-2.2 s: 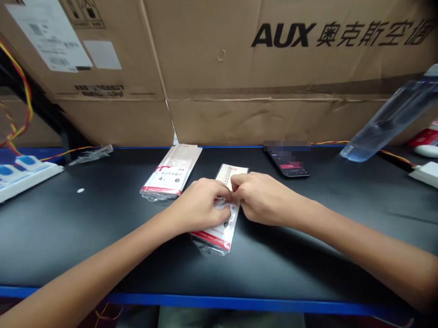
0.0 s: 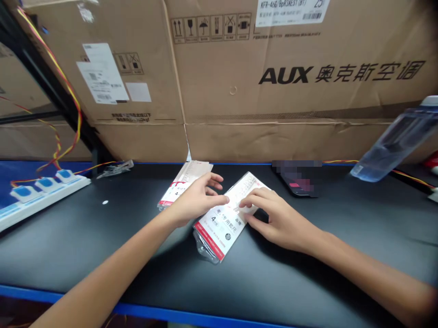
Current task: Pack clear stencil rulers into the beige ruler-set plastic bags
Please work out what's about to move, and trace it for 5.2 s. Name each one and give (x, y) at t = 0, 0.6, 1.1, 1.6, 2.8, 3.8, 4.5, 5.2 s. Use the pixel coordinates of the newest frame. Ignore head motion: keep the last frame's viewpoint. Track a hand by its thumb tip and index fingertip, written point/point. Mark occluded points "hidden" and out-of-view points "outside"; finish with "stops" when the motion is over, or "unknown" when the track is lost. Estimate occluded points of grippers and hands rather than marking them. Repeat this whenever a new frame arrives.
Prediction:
beige ruler-set bag: (230, 217) (185, 184) (191, 184) (232, 213) (238, 210) (217, 187) (218, 186) (184, 188)
stack of beige ruler-set bags: (185, 183) (185, 183) (192, 190) (233, 224) (237, 226) (220, 194) (221, 192) (186, 193)
left hand: (230, 201)/(225, 183) (181, 176)/(178, 171) (203, 193)/(188, 171) (215, 240)/(235, 188) (220, 236)/(222, 203) (221, 203)/(207, 187) (216, 205)/(212, 179) (198, 193)/(183, 178)
right hand: (248, 216)/(241, 211) (248, 224)/(240, 219) (248, 224)/(239, 219) (254, 245)/(237, 188) (257, 217)/(250, 191) (256, 195)/(252, 181) (249, 214)/(241, 193) (247, 214)/(243, 192)

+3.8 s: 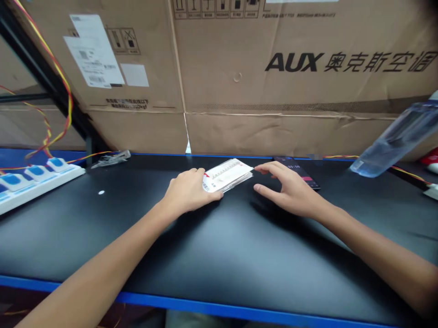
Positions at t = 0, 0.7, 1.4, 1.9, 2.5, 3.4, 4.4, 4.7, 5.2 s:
beige ruler-set bag: (218, 179) (218, 178) (183, 179) (186, 166) (173, 178) stops
stack of beige ruler-set bags: (220, 185) (224, 183) (187, 184) (190, 168) (172, 180) stops
left hand: (221, 194)/(207, 179) (216, 196)/(213, 171) (197, 184)/(182, 169) (202, 180)/(190, 155) (243, 197)/(237, 174) (243, 199)/(236, 174) (243, 199)/(236, 175) (244, 199)/(235, 175) (187, 164)/(182, 162)
right hand: (258, 187)/(254, 172) (250, 206)/(242, 185) (249, 205)/(243, 184) (247, 202)/(242, 182) (246, 195)/(244, 173) unknown

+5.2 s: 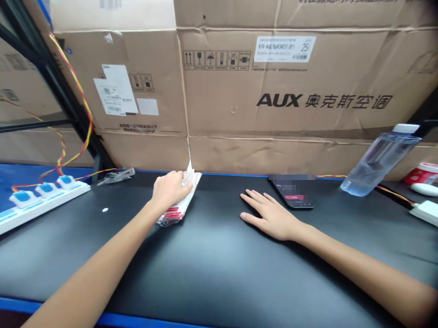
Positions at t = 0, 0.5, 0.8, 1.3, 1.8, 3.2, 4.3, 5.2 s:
beige ruler-set bag: (178, 196) (178, 198) (196, 193) (228, 227) (228, 228) (246, 251) (238, 238) (239, 240)
left hand: (190, 183)/(185, 181) (190, 188)/(187, 182) (207, 195)/(207, 184) (234, 238)/(234, 225) (231, 233)/(233, 227) (246, 243)/(254, 225) (231, 250)/(233, 201) (228, 249)/(231, 198)

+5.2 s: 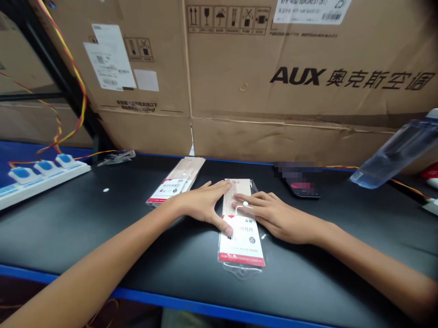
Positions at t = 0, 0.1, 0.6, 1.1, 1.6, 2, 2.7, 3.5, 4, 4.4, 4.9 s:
beige ruler-set bag: (241, 225) (243, 225) (236, 225) (231, 226) (226, 227) (200, 229) (210, 206) (219, 184) stops
beige ruler-set bag: (176, 179) (176, 179) (176, 179) (176, 179) (176, 179) (176, 179) (176, 179) (176, 179) (178, 180) (224, 173) (240, 266)
clear stencil ruler: (250, 202) (252, 203) (256, 206) (262, 205) (261, 202) (270, 207) (260, 196) (255, 183) stops
left hand: (230, 233)/(234, 184) (230, 233)/(233, 186) (224, 233)/(227, 185) (217, 236)/(235, 200) (203, 237)/(230, 202) (207, 229)/(214, 208) unknown
right hand: (254, 217)/(233, 208) (254, 216)/(236, 210) (264, 213)/(261, 205) (266, 205)/(264, 202) (264, 201)/(262, 198) (267, 204)/(270, 205) (264, 208)/(254, 195) (261, 202)/(255, 188) (262, 199)/(254, 183) (261, 203)/(250, 187) (260, 224)/(252, 220)

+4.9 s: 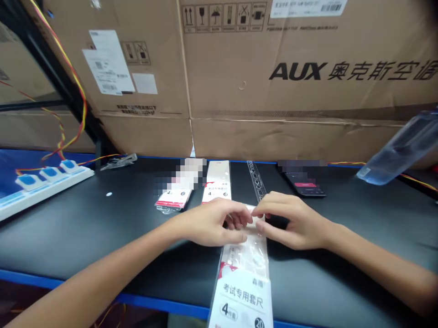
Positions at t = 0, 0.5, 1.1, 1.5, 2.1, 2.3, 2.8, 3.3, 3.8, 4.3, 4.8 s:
beige ruler-set bag: (243, 272) (240, 271) (246, 267) (247, 265) (246, 266) (246, 267) (252, 266) (241, 256) (233, 227) (235, 227) (232, 208)
left hand: (248, 240)/(255, 228) (248, 278)/(246, 238) (240, 295)/(259, 225) (245, 294)/(262, 231) (248, 289)/(256, 242) (246, 291)/(257, 241) (250, 289)/(267, 224) (264, 279)/(271, 204) (244, 194)/(239, 173) unknown
right hand: (263, 225)/(255, 222) (260, 244)/(268, 242) (277, 253)/(277, 241) (275, 253)/(280, 241) (277, 266)/(291, 250) (274, 265)/(292, 253) (268, 251)/(280, 248) (274, 251)/(249, 229) (270, 239)/(249, 203) (269, 226)/(257, 218) (274, 216)/(259, 206)

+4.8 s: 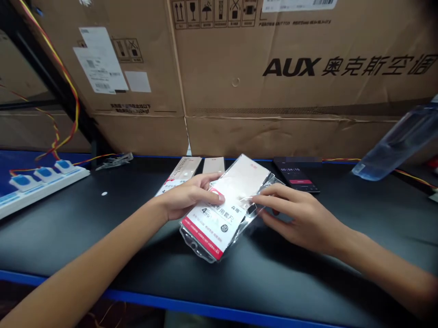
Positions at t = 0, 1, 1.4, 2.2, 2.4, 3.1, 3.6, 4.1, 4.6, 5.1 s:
beige ruler-set bag: (224, 206) (209, 174) (212, 176) (213, 180) stops
beige ruler-set bag: (179, 176) (179, 176) (179, 176) (179, 176) (179, 176) (170, 185) (168, 183) (226, 211) (237, 204) (237, 220)
clear stencil ruler: (252, 210) (261, 198) (269, 205) (256, 196) (251, 185) (250, 181) (242, 167) (242, 167) (242, 167) hidden
left hand: (229, 204)/(237, 179) (212, 178)/(207, 163) (211, 181)/(206, 169) (217, 186)/(213, 175) (214, 183)/(210, 171) (193, 170)/(187, 162) (189, 175)/(182, 161) (254, 211)/(241, 202) (240, 205)/(245, 177) (255, 222)/(256, 206)
right hand: (265, 213)/(250, 203) (274, 189)/(266, 189) (265, 193)/(262, 192) (274, 219)/(253, 190) (265, 207)/(251, 189) (261, 202)/(248, 192) (259, 205)/(246, 183) (251, 223)/(235, 211) (253, 216)/(242, 201) (252, 215)/(256, 200)

